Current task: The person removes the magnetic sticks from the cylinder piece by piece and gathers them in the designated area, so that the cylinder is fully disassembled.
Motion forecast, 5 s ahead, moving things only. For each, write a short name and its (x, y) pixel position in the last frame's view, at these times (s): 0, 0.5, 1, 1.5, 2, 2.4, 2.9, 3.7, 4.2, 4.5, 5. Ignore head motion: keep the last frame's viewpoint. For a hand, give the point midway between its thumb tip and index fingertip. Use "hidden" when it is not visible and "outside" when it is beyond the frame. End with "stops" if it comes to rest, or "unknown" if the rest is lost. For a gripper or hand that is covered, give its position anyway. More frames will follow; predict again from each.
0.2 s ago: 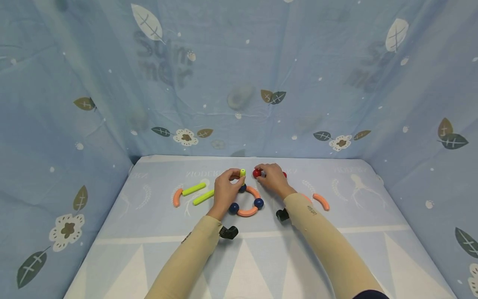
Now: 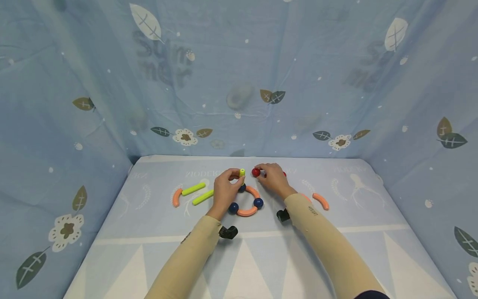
lime green straight stick: (242, 175) (242, 176) (242, 176) (242, 176) (241, 176) (242, 176) (242, 176) (239, 174) (237, 173) (234, 176) (224, 187)
left hand: (241, 175) (241, 174) (241, 175) (240, 174) (240, 174) (240, 175) (240, 179) (238, 176) (236, 177) (232, 179) (221, 190)
right hand: (254, 173) (256, 173) (255, 179) (249, 184) (243, 185) stops

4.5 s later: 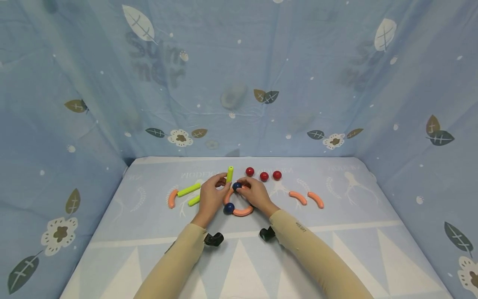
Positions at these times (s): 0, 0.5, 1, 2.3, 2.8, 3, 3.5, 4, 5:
lime green straight stick: (229, 176) (220, 187) (207, 202) (195, 210) stops
left hand: (228, 179) (217, 190) (204, 204) (191, 212) (191, 212) (191, 211) (196, 208) (213, 209) (243, 212)
right hand: (235, 186) (235, 186) (235, 186) (235, 186) (235, 186) (235, 186) (241, 187) (249, 196) (251, 204)

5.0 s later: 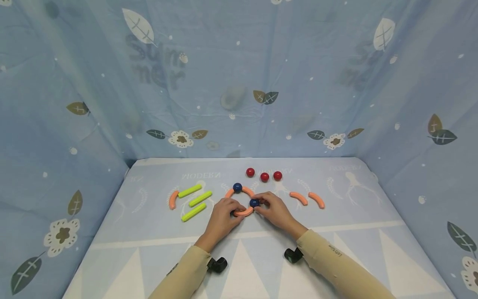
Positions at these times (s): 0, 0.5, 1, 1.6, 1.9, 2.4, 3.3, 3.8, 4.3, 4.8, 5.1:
left hand: (243, 213) (244, 213) (244, 213) (243, 213) (243, 212) (242, 211) (228, 204) (230, 207) stops
right hand: (251, 204) (251, 204) (253, 200) (254, 199) (254, 199) (255, 199) (250, 207) (238, 213) stops

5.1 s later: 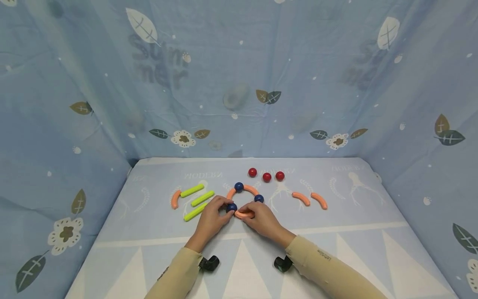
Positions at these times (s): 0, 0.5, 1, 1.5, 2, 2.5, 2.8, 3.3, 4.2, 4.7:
orange curved stick: (244, 215) (260, 217) (287, 211) (297, 210) stops
dark blue magnetic ball: (232, 208) (232, 208) (232, 208) (232, 208) (232, 207) (232, 208) (232, 208) (232, 208) (234, 212) (245, 220)
dark blue magnetic ball: (239, 187) (239, 187) (239, 187) (239, 187) (239, 187) (239, 187) (239, 187) (239, 187) (238, 190) (237, 197)
orange curved stick: (231, 194) (231, 194) (231, 194) (231, 194) (231, 194) (231, 194) (231, 194) (231, 194) (229, 200) (235, 212)
left hand: (231, 208) (232, 208) (232, 208) (231, 208) (232, 208) (231, 208) (231, 207) (225, 203) (222, 202) (227, 202)
right hand: (237, 216) (253, 219) (280, 212) (292, 210) (292, 208) (284, 205) (270, 205) (243, 211) (228, 213) (238, 223)

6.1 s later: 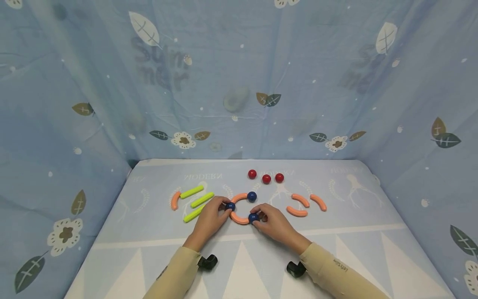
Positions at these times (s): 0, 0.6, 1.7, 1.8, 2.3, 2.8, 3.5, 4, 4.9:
dark blue magnetic ball: (254, 218) (254, 215) (254, 216) (255, 214) (262, 194) (260, 186) stops
left hand: (229, 207) (237, 213) (239, 221) (239, 221) (237, 222) (236, 222) (236, 222) (236, 222) (232, 205)
right hand: (250, 219) (250, 216) (250, 216) (251, 215) (258, 194) (256, 186) (257, 187) (259, 187) (249, 196)

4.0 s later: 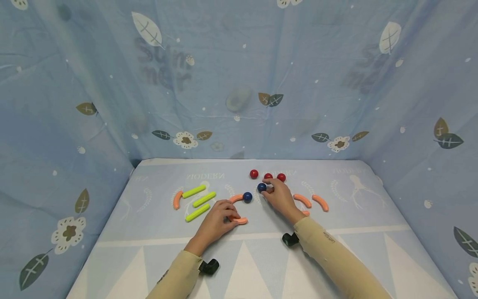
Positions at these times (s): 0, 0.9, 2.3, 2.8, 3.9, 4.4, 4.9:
dark blue magnetic ball: (247, 197) (247, 197) (248, 206) (249, 207) (273, 187) stops
orange curved stick: (239, 221) (239, 221) (233, 227) stops
left hand: (237, 222) (233, 205) stops
right hand: (260, 187) (251, 196) (244, 207) (245, 208) (270, 187) stops

